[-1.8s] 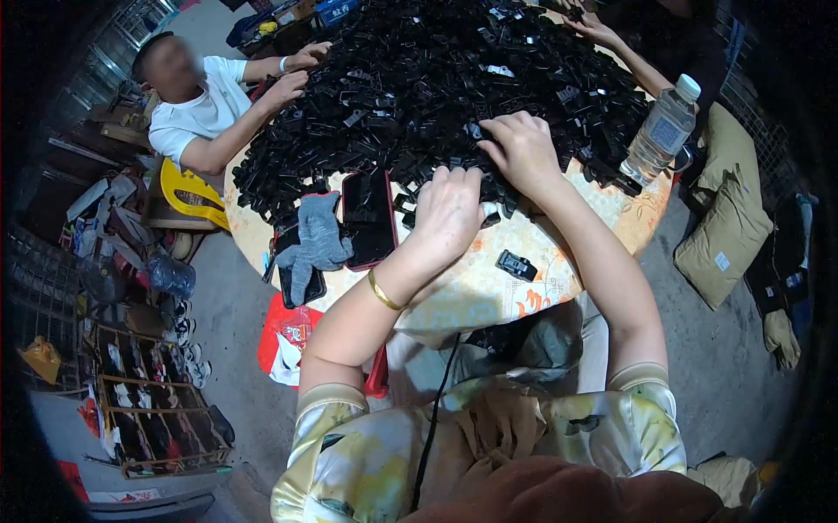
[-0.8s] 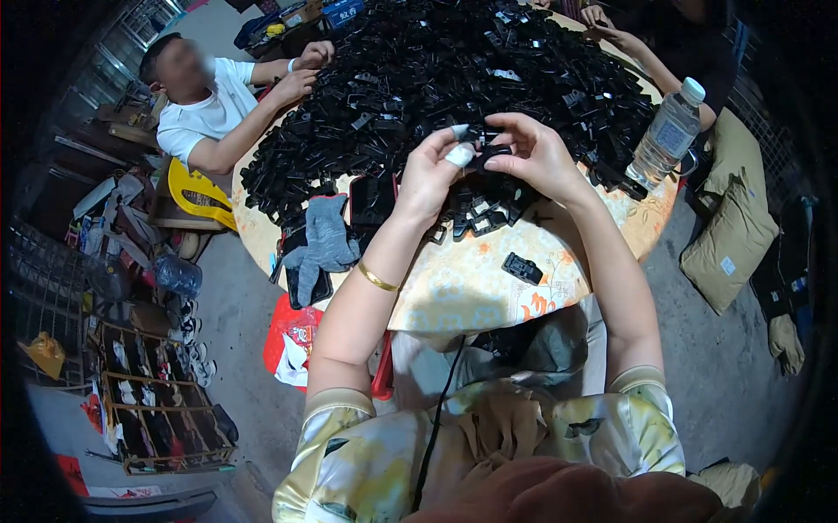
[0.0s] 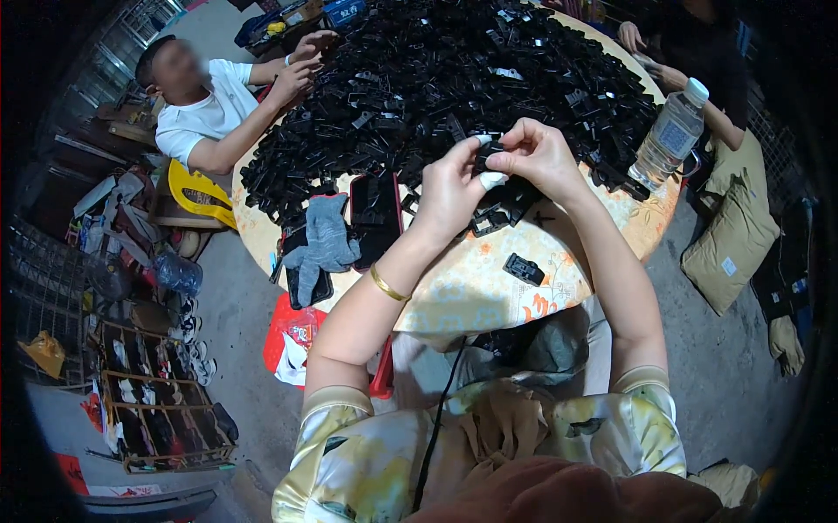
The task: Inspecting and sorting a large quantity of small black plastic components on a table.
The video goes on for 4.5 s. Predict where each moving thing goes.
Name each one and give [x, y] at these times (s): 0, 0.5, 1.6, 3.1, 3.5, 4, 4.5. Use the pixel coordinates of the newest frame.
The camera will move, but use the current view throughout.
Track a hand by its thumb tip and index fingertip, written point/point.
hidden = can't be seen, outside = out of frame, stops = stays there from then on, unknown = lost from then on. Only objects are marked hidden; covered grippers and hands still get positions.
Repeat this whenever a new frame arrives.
black plastic clip: [488, 154] [504, 187] [521, 262] stops
black plastic clip: hidden hidden [485, 149] [488, 155] [500, 248] stops
black plastic clip: hidden hidden hidden hidden hidden [494, 172] [484, 157]
left hand: [502, 177]/[483, 140] [509, 204]/[514, 182] [481, 166]/[485, 149] [495, 177]/[496, 154] [499, 232]/[495, 211] [491, 185]/[488, 160] [469, 152]/[489, 149]
right hand: [488, 160]/[502, 148] [523, 138]/[525, 132] [500, 158]/[491, 138] [523, 135]/[522, 112] [534, 183]/[532, 160] [529, 184]/[536, 171] [506, 159]/[497, 138]

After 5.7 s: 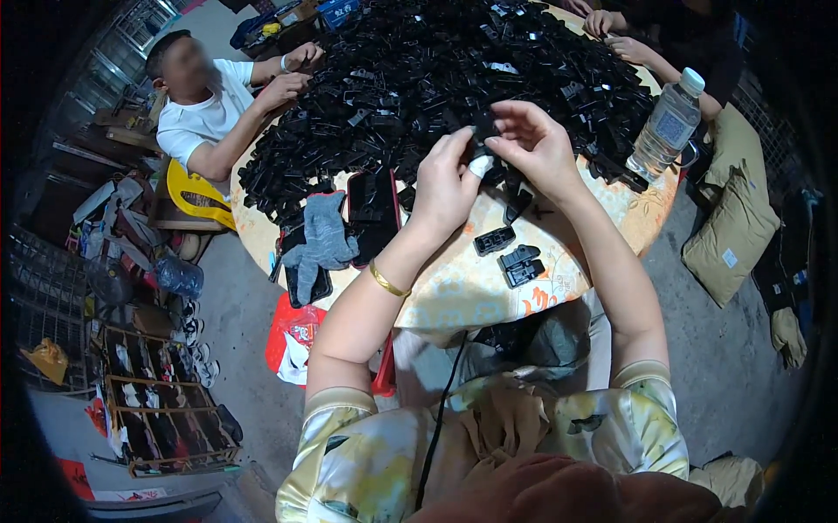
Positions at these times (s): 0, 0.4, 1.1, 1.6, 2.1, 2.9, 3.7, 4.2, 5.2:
black plastic clip: [481, 141] [478, 134] [481, 137] [503, 174] [516, 194] [537, 229] stops
black plastic clip: hidden hidden hidden hidden [529, 194] [502, 150] [510, 212] [506, 230] [506, 230]
left hand: [483, 159]/[473, 128] [483, 151]/[477, 125] [485, 152]/[471, 120] [508, 191]/[507, 155] [524, 203]/[520, 187] [495, 158]/[497, 145] [518, 217]/[518, 197] [481, 184]/[487, 164] [473, 156]/[480, 137]
right hand: [490, 141]/[497, 130] [493, 148]/[498, 137] [495, 150]/[492, 125] [536, 121]/[538, 111] [524, 140]/[524, 127] [516, 164]/[517, 149] [560, 163]/[563, 151] [536, 128]/[528, 113] [484, 153]/[486, 140]

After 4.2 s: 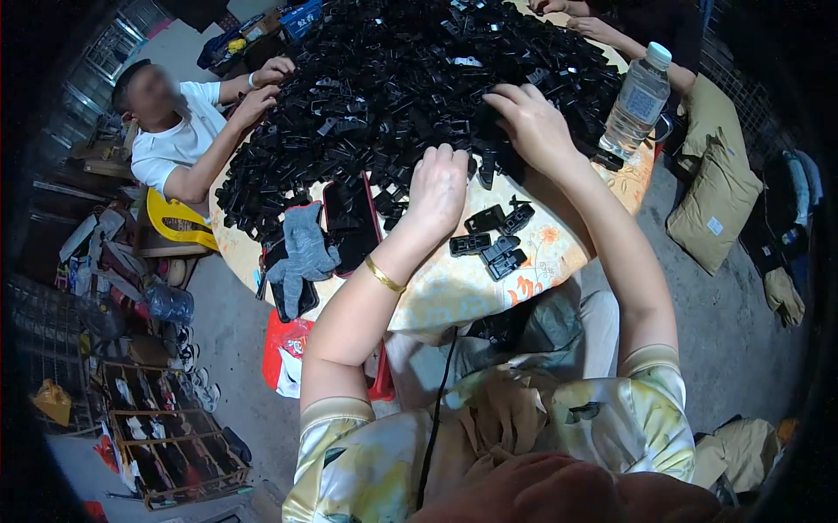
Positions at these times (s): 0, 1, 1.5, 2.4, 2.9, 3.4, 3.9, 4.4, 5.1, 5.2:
black plastic clip: hidden [441, 141] [483, 175] [496, 197] stops
black plastic clip: hidden hidden hidden hidden [449, 128] [454, 144] [451, 155] [465, 152] [451, 148] [454, 153]
left hand: [454, 179]/[458, 158] [443, 153]/[448, 132] [484, 188]/[483, 165] [476, 163]/[484, 152] [449, 134]/[450, 121] [437, 133]/[458, 134] [444, 138]/[465, 147] [454, 142]/[469, 143] [465, 160]/[470, 154] [470, 169]/[474, 161]
right hand: [504, 118]/[495, 103] [454, 148]/[454, 135] [517, 93]/[529, 88] [497, 115]/[491, 97] [476, 137]/[465, 118] [479, 147]/[466, 127] [472, 160]/[458, 142] [473, 157]/[456, 118] [488, 134]/[479, 100] [497, 122]/[490, 96]

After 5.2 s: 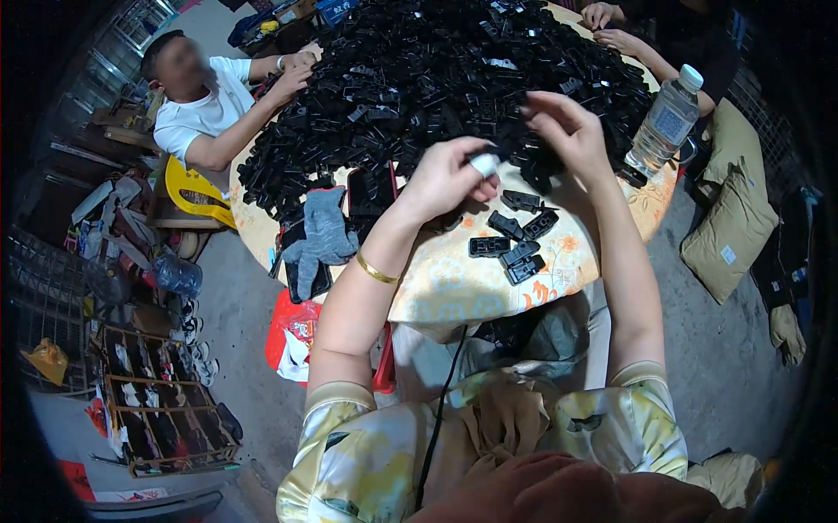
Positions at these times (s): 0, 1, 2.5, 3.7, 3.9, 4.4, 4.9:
black plastic clip: [482, 154] [481, 136] [491, 146] [557, 238] stops
left hand: [496, 170]/[501, 163] [486, 151]/[483, 132] [502, 164]/[488, 132] [464, 193]/[460, 172] [470, 187]/[465, 176] [451, 144]/[455, 136] [428, 145]/[448, 125]
right hand: [527, 127]/[523, 101] [520, 130]/[519, 131] [495, 143]/[496, 118] [491, 135]/[488, 118] [498, 137]/[484, 119] [475, 140]/[476, 130] [495, 137]/[483, 122]

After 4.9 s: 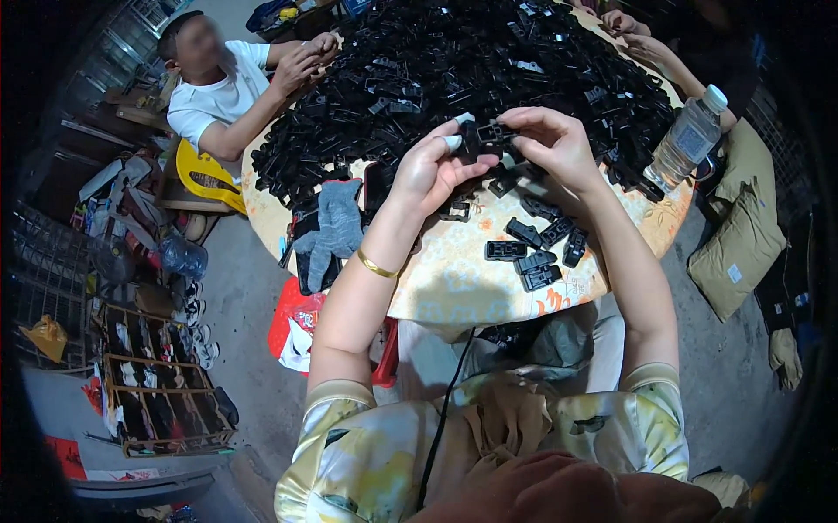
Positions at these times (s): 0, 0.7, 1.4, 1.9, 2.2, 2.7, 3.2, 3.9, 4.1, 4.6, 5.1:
black plastic clip: [470, 140] [483, 163] [476, 151] [535, 264] stops
black plastic clip: hidden hidden [504, 180] [506, 179] [507, 169] [483, 162] [514, 186] [526, 236] stops
black plastic clip: hidden hidden hidden hidden hidden hidden hidden hidden [490, 156] [458, 131] [467, 131]
black plastic buckle frame: [495, 133] [493, 161] hidden hidden hidden hidden hidden hidden hidden hidden hidden
left hand: [450, 143]/[471, 124] [467, 141]/[488, 156] [484, 160]/[489, 146] [507, 197]/[504, 174] [506, 176]/[498, 160] [470, 144]/[484, 160] [514, 206]/[515, 192] [478, 172]/[484, 156] [483, 163]/[483, 155] [479, 140]/[470, 127] [480, 141]/[476, 122]
right hand: [518, 140]/[507, 124] [508, 167]/[497, 143] [535, 130]/[525, 102] [522, 121]/[522, 106] [526, 117]/[522, 98] [513, 164]/[492, 149] [540, 120]/[534, 90] [534, 124]/[522, 107] [536, 122]/[526, 110] [539, 111]/[530, 96] [499, 136]/[488, 121]

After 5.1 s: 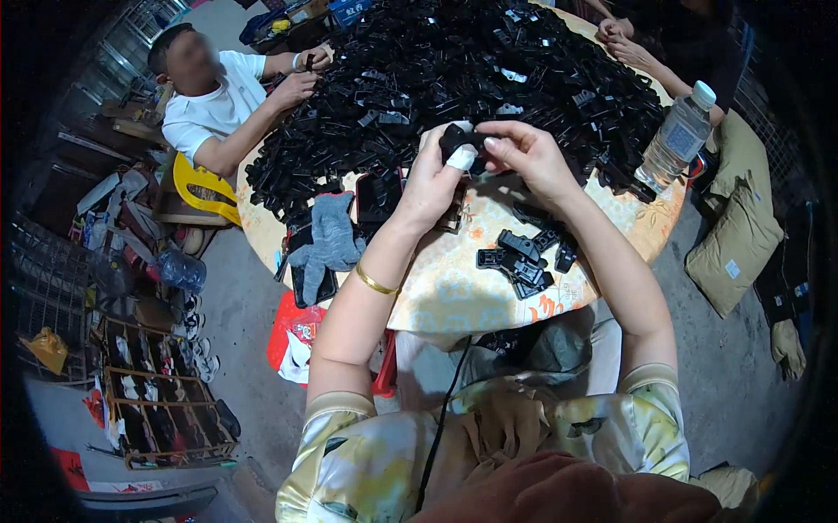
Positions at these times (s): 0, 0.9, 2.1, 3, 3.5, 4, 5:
black plastic clip: [457, 141] [462, 156] [503, 202] [503, 202] [503, 202] hidden hidden
black plastic clip: hidden hidden [488, 138] [494, 139] [495, 149] [533, 207] [507, 212]
left hand: [470, 151]/[465, 132] [470, 150]/[466, 132] [489, 149]/[484, 134] [500, 165]/[488, 133] [502, 166]/[501, 144] [519, 214]/[529, 198] [466, 137]/[468, 125]
right hand: [488, 145]/[478, 130] [481, 170]/[477, 146] [525, 122]/[518, 108] [510, 148]/[501, 120] [510, 157]/[504, 130] [547, 132]/[541, 126] [510, 149]/[505, 131]

